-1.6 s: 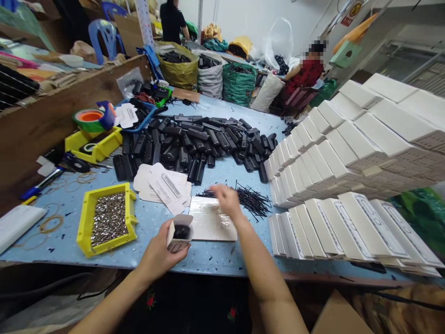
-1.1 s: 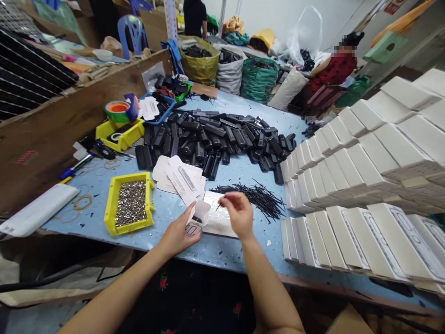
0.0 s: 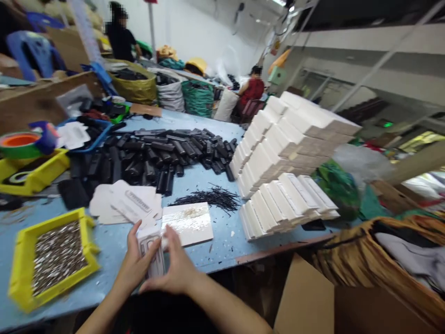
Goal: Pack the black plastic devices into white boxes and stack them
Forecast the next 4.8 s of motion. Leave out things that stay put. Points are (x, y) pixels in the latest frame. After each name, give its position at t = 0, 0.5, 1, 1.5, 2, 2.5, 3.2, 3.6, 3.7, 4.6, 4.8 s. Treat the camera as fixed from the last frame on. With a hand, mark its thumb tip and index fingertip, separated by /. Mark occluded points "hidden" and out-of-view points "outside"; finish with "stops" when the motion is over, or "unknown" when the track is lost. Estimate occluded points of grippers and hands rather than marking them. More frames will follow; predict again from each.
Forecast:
white cardboard box: (152, 254) (311, 195) hidden hidden hidden hidden hidden hidden hidden hidden hidden
white cardboard box: (136, 203) (136, 203) (136, 203) (136, 203) (136, 203) (142, 205) (149, 203) (149, 259) (147, 268) (140, 278) (146, 250)
black plastic device: hidden hidden (170, 179) (194, 216) (193, 222) (200, 219) (193, 226) (193, 221) (193, 221) (198, 218) (194, 229)
left hand: (161, 238)/(147, 219) (72, 247)/(72, 246) (69, 243)/(72, 241) (162, 234)/(161, 233) (174, 235)/(167, 234) (129, 204)/(145, 195) (137, 215)/(143, 214) (162, 279)/(164, 243) (158, 282)/(159, 241) (160, 264)/(149, 232) (133, 237)/(134, 226)
right hand: (148, 277)/(162, 228) (297, 200)/(299, 188) (166, 183)/(176, 175) (192, 209)/(191, 204) (205, 206)/(202, 209) (195, 213)/(195, 215) (200, 211)/(203, 206) (157, 267)/(165, 261) (160, 271)/(168, 267) (178, 249)/(166, 236) (193, 235)/(187, 224)

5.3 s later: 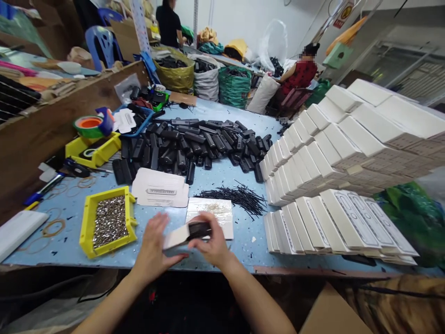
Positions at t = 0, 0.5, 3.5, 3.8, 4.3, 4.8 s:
white cardboard box: (177, 238) (176, 226) hidden hidden hidden hidden
black plastic device: (199, 229) (178, 226) hidden hidden hidden hidden
black plastic device: hidden hidden hidden (189, 169) (213, 213) (211, 213)
left hand: (181, 240)/(178, 223) (184, 239)/(178, 221) (139, 206)/(131, 197) (116, 225)/(120, 222) (147, 217)/(147, 217) (193, 225)/(187, 221)
right hand: (194, 224)/(203, 207) (223, 181)/(224, 179) (263, 221)/(257, 213) (184, 172)/(195, 164) (211, 210)/(211, 204) (218, 203)/(217, 202)

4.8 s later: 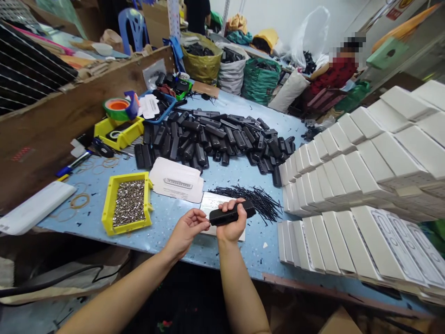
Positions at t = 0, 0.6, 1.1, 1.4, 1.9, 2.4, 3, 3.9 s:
white cardboard box: (177, 181) (178, 182) (188, 208) (200, 236) (200, 240) (193, 246) (198, 219) (199, 222)
black plastic device: (231, 213) (238, 214) (232, 220) (237, 219) (237, 219) (237, 219) (233, 224) (201, 223)
left hand: (210, 222)/(204, 217) (174, 196)/(185, 184) (193, 204)/(199, 202) (203, 254)/(207, 222) (211, 248)/(207, 204) unknown
right hand: (240, 204)/(236, 202) (233, 205)/(234, 202) (237, 210)/(241, 200) (202, 244)/(206, 238) (209, 238)/(201, 220) (207, 237)/(201, 220) (234, 226)/(244, 219) (219, 208)/(219, 200)

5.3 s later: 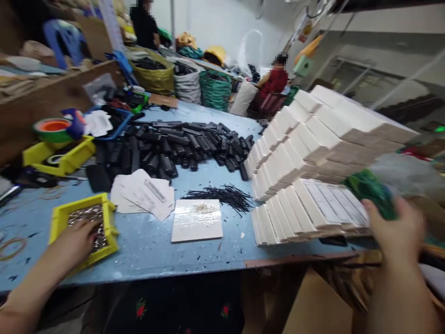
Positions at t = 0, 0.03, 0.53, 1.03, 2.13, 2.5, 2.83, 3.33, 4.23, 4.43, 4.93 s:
white cardboard box: (152, 193) (152, 193) (152, 193) (152, 193) (161, 198) (169, 241) (174, 236) (173, 238) (162, 257) (159, 265) (161, 232)
black plastic device: hidden hidden (159, 162) (188, 211) (201, 222) (196, 223) (196, 223) (196, 223) (196, 223) (196, 223) (185, 224)
left hand: (89, 229)/(94, 226) (89, 230)/(93, 229) (114, 238)/(116, 237) (172, 225)/(170, 223) (149, 211)/(157, 207) (172, 264)/(180, 227) (173, 260)/(172, 217) (174, 257)/(181, 228) (180, 243)/(176, 212) (181, 248)/(177, 216) (150, 222)/(160, 219)
right hand: (356, 199)/(370, 198) (355, 201)/(369, 196) (161, 169)/(167, 158) (198, 204)/(201, 203) (203, 210)/(207, 200) (174, 244)/(175, 236) (185, 242)/(181, 239) (191, 232)/(186, 225) (181, 238)/(174, 223) (183, 245)/(173, 228) (191, 229)/(204, 213)

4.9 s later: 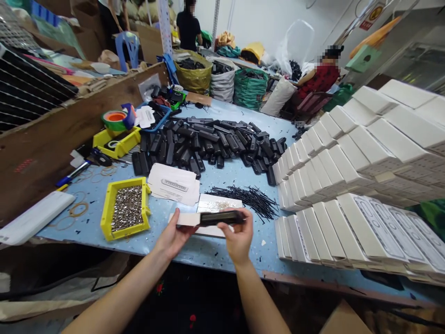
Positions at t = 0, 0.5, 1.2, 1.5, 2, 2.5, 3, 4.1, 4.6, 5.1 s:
white cardboard box: (188, 220) (180, 222) (190, 219) (192, 221) (189, 235) outside hidden hidden hidden hidden
black plastic device: (221, 218) (177, 222) (187, 220) hidden hidden hidden hidden hidden hidden hidden
black plastic device: hidden hidden hidden hidden hidden hidden (197, 169) (230, 214) (232, 215) (226, 218)
thin black plastic stick: hidden (217, 188) (204, 212) hidden hidden hidden hidden hidden hidden hidden
left hand: (179, 209)/(187, 208) (188, 230)/(181, 212) (196, 231)/(192, 218) (198, 229)/(188, 197) (191, 220)/(183, 199) unknown
right hand: (217, 224)/(230, 211) (217, 186)/(216, 187) (199, 214)/(200, 204) (192, 221)/(188, 213) (185, 261)/(202, 215) (432, 239)/outside (194, 171)/(202, 166) (240, 207)/(238, 205) (242, 208)/(240, 205) (236, 210)/(234, 211)

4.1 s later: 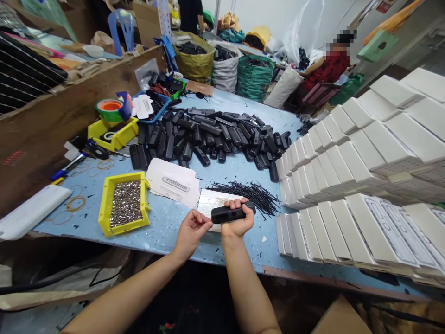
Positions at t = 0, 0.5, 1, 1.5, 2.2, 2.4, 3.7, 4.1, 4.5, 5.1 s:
black plastic device: (232, 212) (235, 213) (227, 216) (228, 220) (249, 212) (250, 213) (211, 230) (237, 225) (240, 223) (248, 226)
small metal pin: hidden hidden hidden hidden hidden hidden hidden hidden (157, 203) (223, 230)
left hand: (212, 221)/(200, 221) (213, 219)/(201, 217) (210, 223)/(204, 224) (204, 230)/(208, 234) (169, 193)/(182, 184) (168, 193)/(180, 184) (102, 137)/(107, 141) (134, 210)/(139, 212) (158, 207)/(161, 206) (226, 232)/(217, 226)
right hand: (243, 206)/(241, 203) (246, 206)/(243, 203) (239, 208)/(236, 209) (236, 212)/(235, 209) (258, 202)/(255, 202) (260, 203)/(258, 203) (217, 216)/(219, 215) (238, 215)/(240, 214) (243, 215)/(242, 212) (265, 220)/(257, 214)

